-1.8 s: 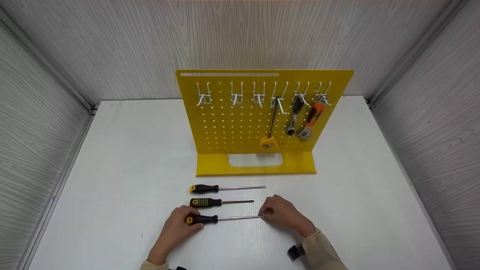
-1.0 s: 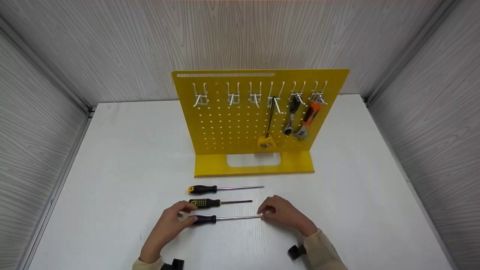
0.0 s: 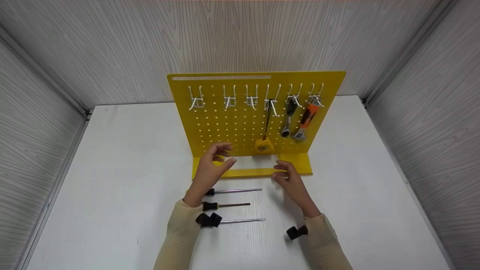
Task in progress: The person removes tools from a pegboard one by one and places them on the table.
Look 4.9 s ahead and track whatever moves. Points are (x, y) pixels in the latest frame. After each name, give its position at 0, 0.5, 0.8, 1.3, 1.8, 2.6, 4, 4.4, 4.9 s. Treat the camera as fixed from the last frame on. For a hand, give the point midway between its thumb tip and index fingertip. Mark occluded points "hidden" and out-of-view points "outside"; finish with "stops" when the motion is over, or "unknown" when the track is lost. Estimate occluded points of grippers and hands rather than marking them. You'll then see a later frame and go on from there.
yellow tape measure: (263, 146) (263, 146) (263, 146) (263, 146) (267, 148) (269, 154) (277, 162) (279, 166) (284, 170)
left hand: (231, 149) (253, 135) (256, 125) (264, 124) (265, 126) (266, 132) (275, 137) (277, 138) (277, 141)
right hand: (271, 165) (272, 154) (272, 151) (267, 149) (266, 146) (263, 151) (272, 160) (273, 165) (279, 168)

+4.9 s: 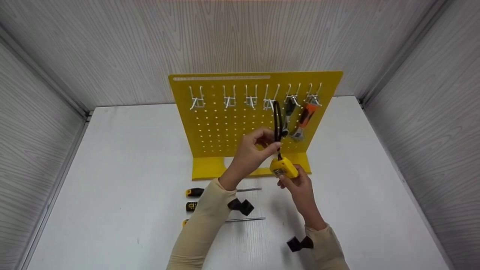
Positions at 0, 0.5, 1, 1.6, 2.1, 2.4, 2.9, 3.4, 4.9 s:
yellow tape measure: (283, 168) (291, 170) (299, 176) (308, 181) (313, 184) stops
left hand: (276, 140) (266, 142) (250, 154) (247, 170) (256, 175) (259, 178) (257, 177) (254, 177) (259, 146)
right hand: (278, 167) (289, 167) (299, 172) (308, 178) (315, 181) (315, 181) (312, 180) (312, 179) (308, 159)

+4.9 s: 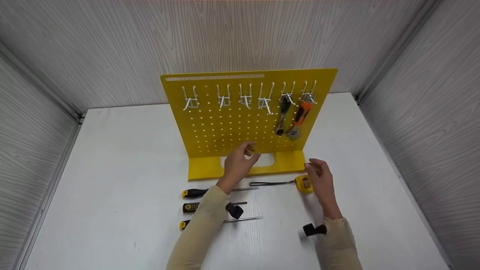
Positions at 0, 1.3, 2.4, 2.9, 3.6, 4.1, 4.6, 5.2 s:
dark-handled ratchet wrench: (283, 116) (283, 116) (284, 118) (285, 122) (288, 127) (288, 131) (284, 140) (285, 156)
left hand: (255, 146) (271, 124) (280, 120) (282, 123) (285, 126) (284, 131) (280, 139) (280, 150)
right hand: (304, 157) (277, 128) (276, 133) (277, 136) (279, 140) (280, 145) (277, 155) (282, 166)

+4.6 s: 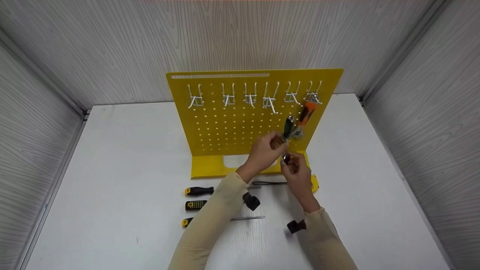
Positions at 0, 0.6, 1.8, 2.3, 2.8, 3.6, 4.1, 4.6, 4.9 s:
dark-handled ratchet wrench: (287, 140) (288, 156) (286, 182) (285, 192) (284, 198) (282, 201) stops
left hand: (284, 139) (284, 149) (273, 179) (268, 191) (265, 197) (263, 198) (261, 198) stops
right hand: (280, 155) (285, 165) (300, 182) (298, 188) (296, 195) (295, 198) (296, 195) stops

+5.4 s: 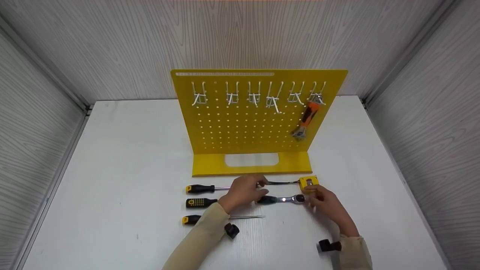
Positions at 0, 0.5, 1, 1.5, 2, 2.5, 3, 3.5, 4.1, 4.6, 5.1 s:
orange-handled adjustable wrench: (307, 119) (307, 119) (307, 119) (307, 119) (307, 119) (307, 119) (308, 118) (308, 119) (309, 123) (311, 126) (312, 128)
left hand: (265, 184) (275, 158) (289, 135) (293, 120) (296, 114) (301, 113) (306, 113) (305, 115) (305, 118) (305, 120) (307, 122)
right hand: (302, 189) (315, 166) (313, 149) (307, 142) (302, 135) (300, 132) (300, 132) (296, 138) (298, 145) (298, 149) (300, 150)

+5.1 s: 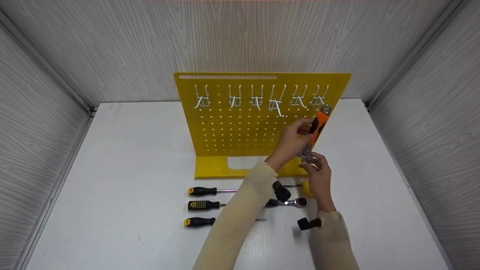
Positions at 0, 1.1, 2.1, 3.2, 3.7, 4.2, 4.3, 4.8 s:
orange-handled adjustable wrench: (316, 131) (308, 145) (289, 161) (293, 188) (297, 201) (298, 209) (298, 211) (301, 216)
left hand: (310, 125) (302, 139) (278, 150) (274, 182) (274, 198) (275, 207) (275, 208) (277, 214)
right hand: (303, 153) (301, 169) (304, 178) (320, 187) (323, 193) (322, 200) (323, 200) (323, 205)

